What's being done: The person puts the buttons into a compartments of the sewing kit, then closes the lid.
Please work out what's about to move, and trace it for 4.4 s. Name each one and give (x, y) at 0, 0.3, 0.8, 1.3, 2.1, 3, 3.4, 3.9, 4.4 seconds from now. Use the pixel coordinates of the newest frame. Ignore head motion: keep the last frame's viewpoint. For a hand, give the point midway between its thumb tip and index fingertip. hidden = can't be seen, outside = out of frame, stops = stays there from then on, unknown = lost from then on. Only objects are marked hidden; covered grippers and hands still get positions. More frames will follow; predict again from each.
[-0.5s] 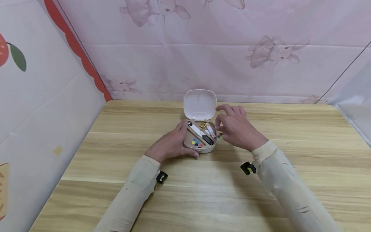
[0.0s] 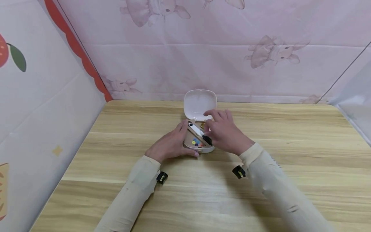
pink button: (205, 133) (199, 137) hidden hidden hidden hidden (194, 144) stops
right hand: (205, 135) (199, 140) (193, 144) (191, 145) (190, 145) (193, 142) (204, 134) (217, 129) (226, 132)

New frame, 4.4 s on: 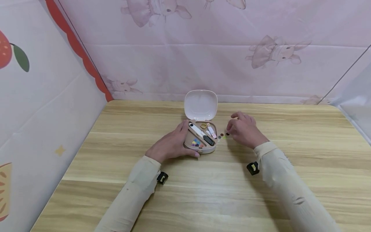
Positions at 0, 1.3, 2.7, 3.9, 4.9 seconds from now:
right hand: (227, 132) (228, 137) (229, 138) (210, 136) (191, 142)

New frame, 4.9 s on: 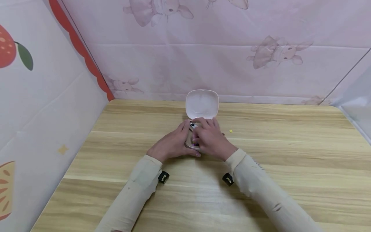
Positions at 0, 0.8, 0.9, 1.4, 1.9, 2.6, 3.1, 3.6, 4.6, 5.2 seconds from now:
right hand: (192, 142) (192, 142) (192, 142) (192, 142) (195, 138) (219, 127) (230, 130) (233, 133) stops

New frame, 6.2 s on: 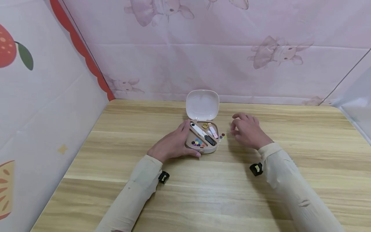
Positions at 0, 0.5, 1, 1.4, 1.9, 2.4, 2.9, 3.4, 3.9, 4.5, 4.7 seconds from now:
yellow button: hidden (219, 131) (205, 132) (197, 136) hidden hidden hidden hidden (193, 139) stops
right hand: (231, 133) (218, 131) (204, 134) (196, 137) (193, 140) (193, 139) (193, 139) (193, 139) (200, 130) (221, 130) (222, 133)

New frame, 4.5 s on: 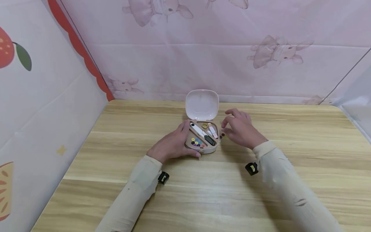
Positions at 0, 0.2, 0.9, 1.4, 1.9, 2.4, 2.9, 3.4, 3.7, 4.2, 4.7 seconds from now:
light green button: (225, 137) (225, 137) (225, 137) hidden hidden hidden hidden (216, 132) (209, 133) (202, 139) hidden
right hand: (220, 130) (221, 133) (225, 138) (224, 138) (224, 139) (225, 139) (226, 136) (215, 131) (209, 134) (201, 142) (201, 143)

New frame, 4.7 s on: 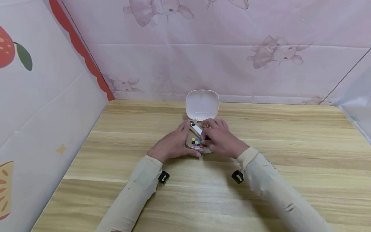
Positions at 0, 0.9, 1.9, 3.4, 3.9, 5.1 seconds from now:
right hand: (201, 143) (200, 144) (200, 144) (220, 131) (222, 136) (223, 136)

